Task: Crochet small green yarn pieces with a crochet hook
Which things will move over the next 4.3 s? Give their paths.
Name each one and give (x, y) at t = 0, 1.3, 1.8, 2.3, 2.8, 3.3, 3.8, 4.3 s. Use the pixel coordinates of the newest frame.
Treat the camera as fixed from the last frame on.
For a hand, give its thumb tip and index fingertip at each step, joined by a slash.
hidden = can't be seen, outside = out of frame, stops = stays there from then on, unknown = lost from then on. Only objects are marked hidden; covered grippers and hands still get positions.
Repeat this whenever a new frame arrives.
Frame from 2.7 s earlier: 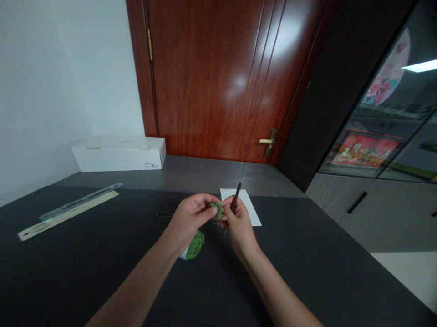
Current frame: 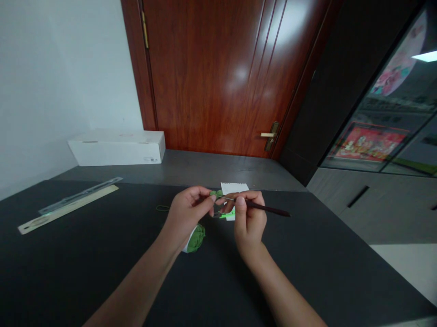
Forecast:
dark-handled crochet hook: (257, 206) (256, 204) (256, 207) (255, 208) (256, 212) (251, 221) (250, 214) (244, 205)
left hand: (218, 198)/(217, 200) (218, 198)/(214, 203) (220, 198)/(215, 204) (220, 197)/(216, 203) (221, 196)/(217, 204) (220, 198)/(217, 201) (218, 200)/(215, 199) (220, 206)/(229, 205)
right hand: (240, 199)/(237, 202) (239, 198)/(236, 202) (240, 200)/(235, 203) (240, 201)/(237, 204) (239, 204)/(235, 206) (231, 209)/(229, 208) (233, 206)/(230, 208) (234, 198)/(234, 202)

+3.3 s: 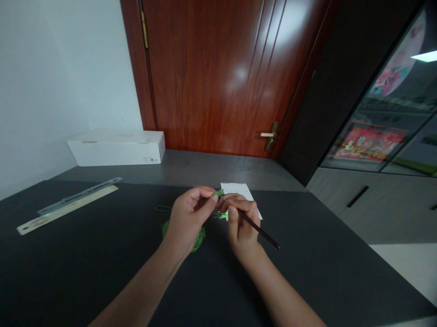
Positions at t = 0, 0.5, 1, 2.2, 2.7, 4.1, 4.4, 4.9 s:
dark-handled crochet hook: (250, 222) (249, 215) (243, 205) (235, 196) stops
left hand: (220, 198)/(216, 201) (217, 200)/(214, 199) (219, 206)/(228, 206) (215, 198)/(217, 201) (217, 197)/(217, 198) (213, 195)/(214, 195) (213, 192)/(211, 196) (218, 200)/(218, 194)
right hand: (230, 210)/(228, 209) (233, 207)/(230, 209) (233, 199)/(233, 203) (235, 191)/(228, 194) (236, 190)/(231, 192) (235, 191)/(230, 198) (233, 190)/(229, 194) (233, 190)/(228, 194)

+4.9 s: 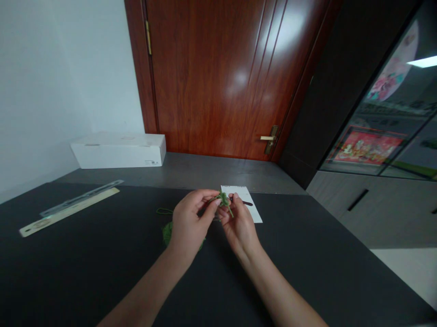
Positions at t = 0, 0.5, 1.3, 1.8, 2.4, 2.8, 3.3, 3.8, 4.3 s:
small green crocheted piece: (224, 200) (223, 201) (215, 203) (215, 195) (213, 200) (217, 201) stops
left hand: (219, 202)/(219, 196) (216, 198)/(218, 201) (213, 195)/(212, 199) (213, 195)/(213, 198) (212, 195)/(210, 198) (215, 195)/(213, 200) (215, 196)/(214, 199) (214, 194)/(212, 196) (215, 197)/(215, 198)
right hand: (234, 192)/(229, 197) (236, 191)/(230, 202) (230, 194)/(227, 200) (226, 198)/(227, 203) (226, 197)/(228, 205) (226, 200)/(228, 206) (230, 198)/(231, 206) (231, 196)/(232, 206) (232, 194)/(232, 206)

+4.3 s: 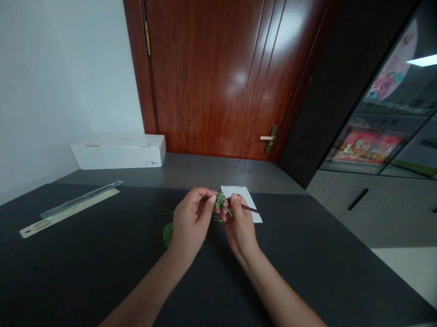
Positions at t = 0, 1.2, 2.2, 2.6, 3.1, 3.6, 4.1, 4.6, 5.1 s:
small green crocheted piece: (220, 200) (217, 203) (211, 206) (214, 207) (210, 198) (215, 203) (216, 209) (215, 201) (215, 200)
dark-handled crochet hook: (240, 205) (239, 200) (245, 199) (238, 197) (238, 191) (234, 195) (227, 200) (229, 197) (233, 197)
left hand: (216, 197)/(216, 199) (216, 199)/(215, 201) (216, 215)/(210, 207) (217, 210)/(214, 206) (216, 198)/(212, 188) (219, 200)/(217, 200) (220, 202)/(217, 207) (216, 201)/(210, 193) (214, 199)/(212, 192)
right hand: (233, 194)/(233, 207) (231, 197)/(227, 201) (237, 197)/(232, 201) (233, 192)/(232, 203) (226, 195)/(221, 197) (219, 201)/(219, 201) (212, 208)/(216, 211) (217, 201)/(221, 206) (223, 197)/(224, 206)

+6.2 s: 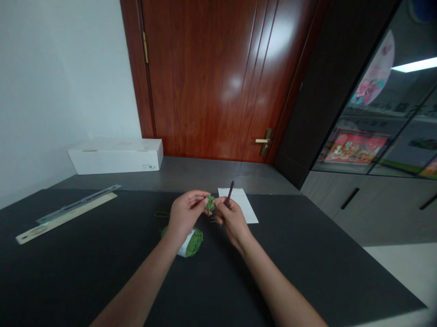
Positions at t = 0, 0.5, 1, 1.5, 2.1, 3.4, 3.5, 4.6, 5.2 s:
dark-handled crochet hook: (228, 198) (229, 198) (229, 197) (226, 198) (218, 229) (217, 232) stops
right hand: (216, 200)/(217, 205) (216, 202)/(218, 205) (219, 197)/(218, 203) (213, 203)/(217, 207) (218, 231)/(215, 228) (209, 205)/(212, 209) (208, 208)/(212, 209) (218, 200)/(223, 200) (217, 202)/(224, 199)

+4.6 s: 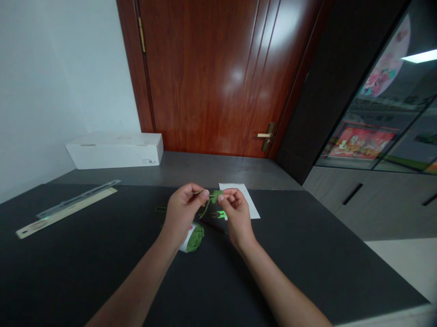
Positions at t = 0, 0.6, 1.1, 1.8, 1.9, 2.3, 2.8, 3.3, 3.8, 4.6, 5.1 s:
small green crocheted piece: (215, 196) (215, 195) (214, 196) (208, 192) (208, 192) (206, 193) (207, 191) (207, 190) (207, 191) (216, 195) (215, 195)
dark-handled crochet hook: (218, 228) (218, 228) (218, 228) (214, 227) (214, 227) (233, 197) (236, 210) (237, 214) (239, 211) (234, 207) (233, 210)
right hand: (219, 196)/(224, 195) (218, 197)/(225, 195) (214, 200)/(221, 198) (220, 230)/(216, 224) (220, 226)/(218, 223) (232, 190)/(230, 196) (222, 199)/(225, 201) (222, 200)/(226, 204) (229, 197)/(229, 200) (219, 198)/(217, 201) (214, 201)/(215, 203)

